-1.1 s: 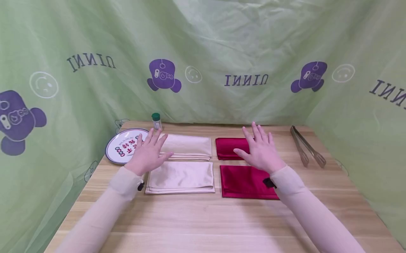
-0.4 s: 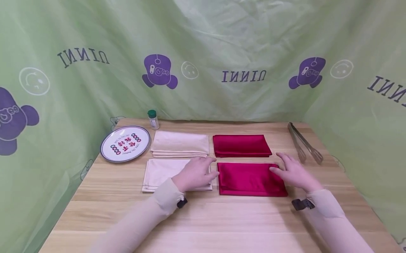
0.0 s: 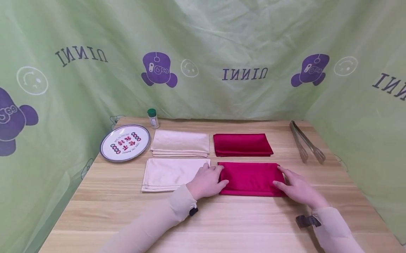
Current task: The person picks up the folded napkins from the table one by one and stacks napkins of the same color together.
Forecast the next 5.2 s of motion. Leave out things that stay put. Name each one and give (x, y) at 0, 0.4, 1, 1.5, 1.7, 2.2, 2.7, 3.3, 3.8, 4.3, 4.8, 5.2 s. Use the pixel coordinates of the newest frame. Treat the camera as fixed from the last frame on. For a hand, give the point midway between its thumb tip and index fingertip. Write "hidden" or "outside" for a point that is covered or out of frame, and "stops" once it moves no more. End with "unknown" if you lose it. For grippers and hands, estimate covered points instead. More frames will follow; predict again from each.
folded red satin napkin: (251, 179) (251, 178) (252, 177) (252, 177) (252, 175) (250, 166) (247, 150) (243, 141) stops
left hand: (225, 175) (229, 180) (231, 173) (225, 173) (225, 171) (223, 161) (219, 148) (218, 139) (218, 139) (211, 139) (192, 148) (157, 156)
right hand: (276, 174) (271, 178) (276, 167) (279, 170) (279, 168) (278, 159) (275, 142) (268, 134) (265, 134) (271, 134) (265, 136) (229, 155)

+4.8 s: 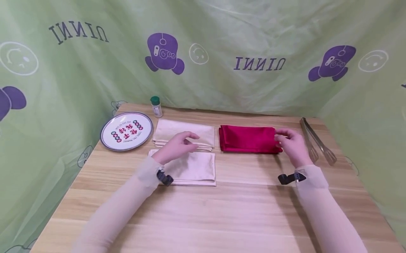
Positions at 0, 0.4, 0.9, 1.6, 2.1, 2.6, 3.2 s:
left hand: (198, 143) (160, 150) (144, 162) (155, 166) (157, 164) (155, 161) (153, 160)
right hand: (276, 134) (237, 152) (214, 169) (207, 171) (205, 166) (209, 165) (208, 165)

